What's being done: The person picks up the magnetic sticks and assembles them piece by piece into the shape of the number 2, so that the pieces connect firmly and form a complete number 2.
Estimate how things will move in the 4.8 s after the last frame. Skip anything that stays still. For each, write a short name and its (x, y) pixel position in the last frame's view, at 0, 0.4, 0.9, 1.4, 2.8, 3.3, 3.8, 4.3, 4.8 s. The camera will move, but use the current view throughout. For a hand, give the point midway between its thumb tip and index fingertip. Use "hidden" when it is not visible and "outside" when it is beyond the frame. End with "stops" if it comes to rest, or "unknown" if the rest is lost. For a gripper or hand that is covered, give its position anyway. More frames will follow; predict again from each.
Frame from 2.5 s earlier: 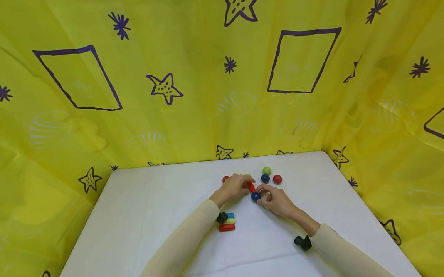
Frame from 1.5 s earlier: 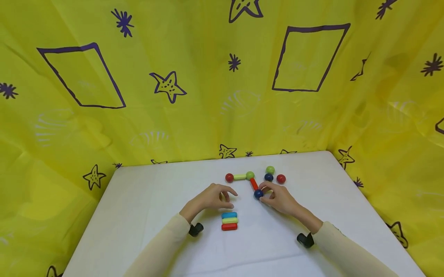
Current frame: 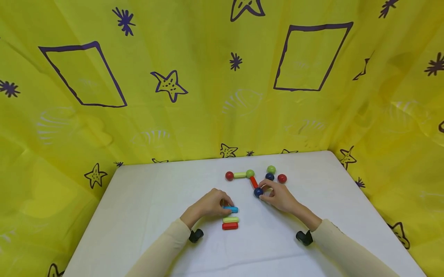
light blue magnetic stick: (231, 209) (233, 200) (241, 192) (245, 191) (248, 192) (247, 192) (247, 193) (249, 197) (250, 199)
left hand: (236, 211) (239, 202) (247, 194) (250, 192) (253, 193) (250, 186) (242, 170) (252, 170) (269, 171)

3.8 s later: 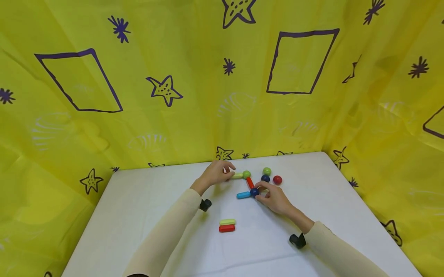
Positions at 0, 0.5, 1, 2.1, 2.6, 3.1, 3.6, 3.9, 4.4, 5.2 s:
magnetic stick and ball assembly: (250, 183) (252, 186) (253, 188) (254, 191) (254, 191) (254, 189) (252, 186) (253, 185) stops
dark blue magnetic ball: (265, 178) (265, 178) (265, 178) (265, 178) (265, 178) (262, 170) (248, 168) (239, 174) (231, 187) (230, 192)
left hand: (238, 172) (247, 172) (264, 173) (271, 180) (271, 179) (267, 172) (253, 170) (244, 176) (235, 189) (235, 194)

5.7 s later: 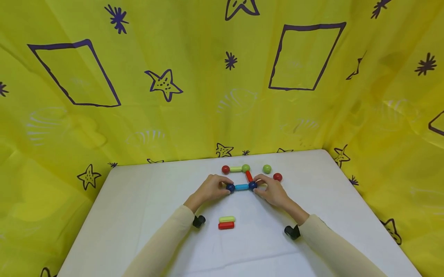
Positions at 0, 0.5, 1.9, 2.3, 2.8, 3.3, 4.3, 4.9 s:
magnetic stick and ball assembly: (249, 176) (247, 173) (245, 168) stops
light blue magnetic stick: (241, 187) (239, 183) (236, 178) stops
dark blue magnetic ball: (230, 188) (228, 184) (226, 179) stops
yellow-green magnetic stick: (227, 219) (227, 219) (227, 219) (227, 219) (227, 219) (225, 219) (237, 201) (240, 195)
left hand: (235, 189) (233, 185) (230, 179) stops
right hand: (257, 187) (254, 183) (245, 188) (234, 206) (227, 220) (227, 221) (239, 202) (242, 196)

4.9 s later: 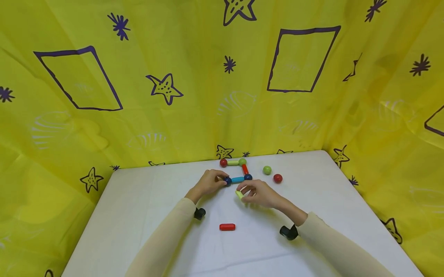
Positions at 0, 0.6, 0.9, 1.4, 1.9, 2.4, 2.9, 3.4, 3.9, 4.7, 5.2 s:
yellow-green magnetic stick: (240, 195) (235, 193) (232, 192) (231, 191) stops
right hand: (243, 197) (236, 192) (235, 191) (234, 190) (233, 189) (233, 190) (232, 191) (244, 189) (270, 181) (282, 178) (281, 180)

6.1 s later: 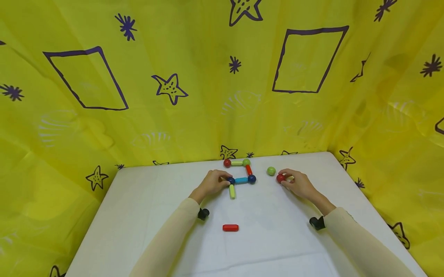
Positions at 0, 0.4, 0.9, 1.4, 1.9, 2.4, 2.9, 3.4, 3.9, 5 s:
red magnetic ball: (281, 178) (280, 180) (268, 183) (253, 191) (241, 199) (239, 201) (237, 202) (233, 201) stops
right hand: (284, 179) (282, 181) (271, 184) (257, 192) (245, 199) (241, 202) (240, 204) (236, 203) (236, 203) (234, 222)

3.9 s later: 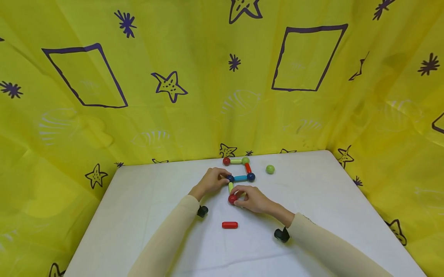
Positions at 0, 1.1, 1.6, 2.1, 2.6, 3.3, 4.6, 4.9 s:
red magnetic stick: (230, 225) (230, 225) (230, 225) (229, 225) (231, 223) (244, 203) (247, 195) (246, 196)
right hand: (235, 201) (233, 220) (230, 226) (230, 227) (234, 224) (247, 204) (249, 197) (247, 197)

